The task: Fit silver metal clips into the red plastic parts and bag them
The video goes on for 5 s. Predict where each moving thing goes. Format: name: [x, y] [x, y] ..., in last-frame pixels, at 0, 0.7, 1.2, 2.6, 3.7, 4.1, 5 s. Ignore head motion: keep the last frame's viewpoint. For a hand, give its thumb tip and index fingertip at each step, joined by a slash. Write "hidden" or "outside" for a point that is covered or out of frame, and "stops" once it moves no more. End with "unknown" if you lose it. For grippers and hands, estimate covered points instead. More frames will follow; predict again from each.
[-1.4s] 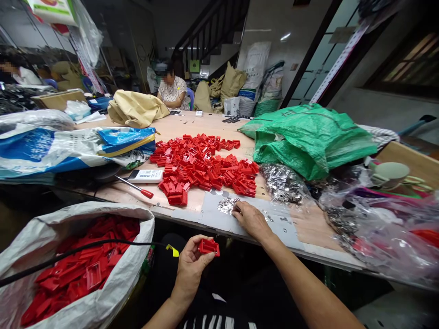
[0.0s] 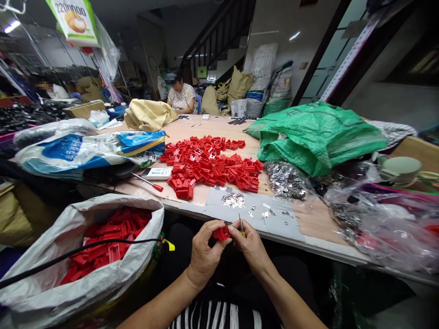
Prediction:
red plastic part: [222, 234] [222, 230] [219, 212] [215, 220] [172, 218] hidden hidden
small yellow-handled screwdriver: [242, 229] [242, 224] [232, 220] [230, 225] hidden hidden hidden
left hand: [227, 238]/[225, 225] [228, 236]/[225, 222] [222, 217]/[225, 205] [216, 216]/[215, 217] [172, 217]/[185, 212] [176, 224]/[184, 222] [191, 232]/[196, 234]
right hand: [228, 225]/[233, 232] [237, 223]/[236, 227] [233, 220]/[229, 218] [234, 226]/[228, 216] [175, 222]/[175, 221] [159, 223]/[155, 213] [193, 187]/[192, 187]

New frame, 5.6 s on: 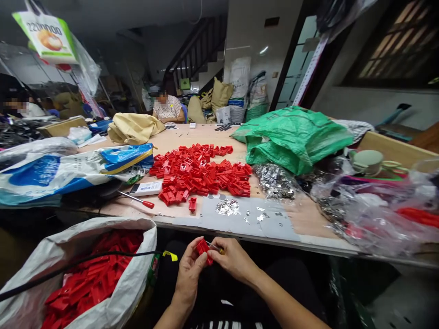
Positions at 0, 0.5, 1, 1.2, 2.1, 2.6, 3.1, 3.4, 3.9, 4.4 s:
red plastic part: [204, 250] [214, 252] [214, 248] [216, 247] [220, 263] [220, 265] [222, 265] [225, 270] [222, 257] [227, 262]
small yellow-handled screwdriver: [217, 249] [226, 240] [235, 231] [239, 228] [235, 255] [234, 255] [240, 249] [239, 252] [241, 247] [241, 253]
left hand: [206, 252]/[200, 237] [210, 249]/[210, 241] [209, 245]/[213, 237] [210, 245]/[214, 237] [216, 251]/[221, 253] [217, 252]/[222, 255] [218, 252]/[222, 248] [223, 255]/[226, 253] [229, 266]/[227, 246] [228, 271]/[227, 254]
right hand: [211, 251]/[212, 257] [252, 220]/[248, 217] [246, 217]/[245, 218] [236, 228]/[238, 230] [229, 255]/[227, 258] [229, 256]/[226, 262] [229, 251]/[232, 253] [227, 257]/[234, 256] [228, 249]/[234, 249] [233, 261]/[226, 251]

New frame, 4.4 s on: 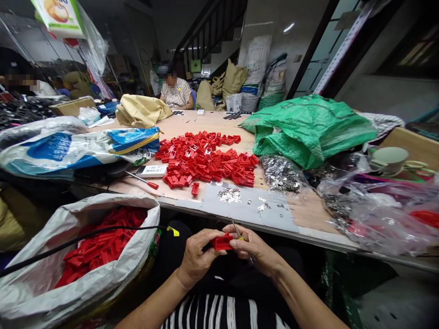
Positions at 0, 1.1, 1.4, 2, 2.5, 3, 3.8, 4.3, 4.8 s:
red plastic part: [224, 242] [208, 219] [208, 216] [213, 218] [215, 206] [216, 204] [216, 204] [208, 210] [209, 223]
small yellow-handled screwdriver: [239, 236] [232, 199] [227, 211] [231, 213] [230, 211] [227, 213] hidden hidden [222, 218]
left hand: [225, 250]/[225, 236] [209, 221]/[207, 210] [209, 219]/[206, 204] [216, 221]/[213, 205] [219, 211]/[220, 197] [221, 210]/[223, 196] [220, 210]/[222, 197] [211, 207]/[208, 204] [204, 214]/[209, 214]
right hand: [231, 242]/[225, 233] [228, 199]/[228, 199] [217, 213]/[222, 214] [224, 212]/[223, 216] [230, 211]/[225, 209] [229, 210]/[224, 212] [226, 210]/[223, 211] [227, 215]/[219, 206] [220, 219]/[210, 214]

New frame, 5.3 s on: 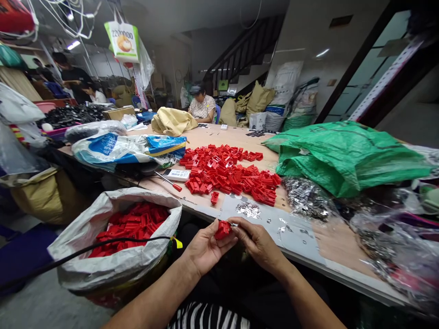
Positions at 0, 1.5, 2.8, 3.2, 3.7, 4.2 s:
red plastic part: [214, 196] [215, 196] [230, 232] [230, 225] [233, 231] [234, 235]
small yellow-handled screwdriver: [235, 226] hidden [279, 222] [284, 218] [250, 232] [251, 234]
left hand: [217, 220]/[224, 223] [191, 220]/[199, 219] [237, 232]/[230, 228] [238, 230]/[230, 219] [237, 235]/[238, 222] [238, 239]/[240, 225]
right hand: [233, 229]/[224, 220] [214, 206]/[210, 206] [276, 220]/[275, 223] [275, 214]/[274, 215] [247, 232]/[243, 231] [247, 233]/[241, 233]

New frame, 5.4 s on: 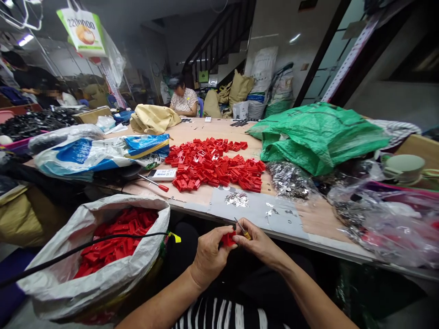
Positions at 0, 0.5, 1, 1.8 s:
red plastic part: [228, 239] [232, 244] [216, 221] [215, 217]
small yellow-handled screwdriver: [244, 231] [246, 238] [238, 205] hidden
left hand: [234, 243]/[236, 231] [239, 250]/[239, 237] [222, 225]/[216, 216] [219, 220]/[214, 213]
right hand: [233, 234]/[240, 235] [239, 243]/[242, 239] [232, 204]/[232, 205] [232, 200]/[232, 202]

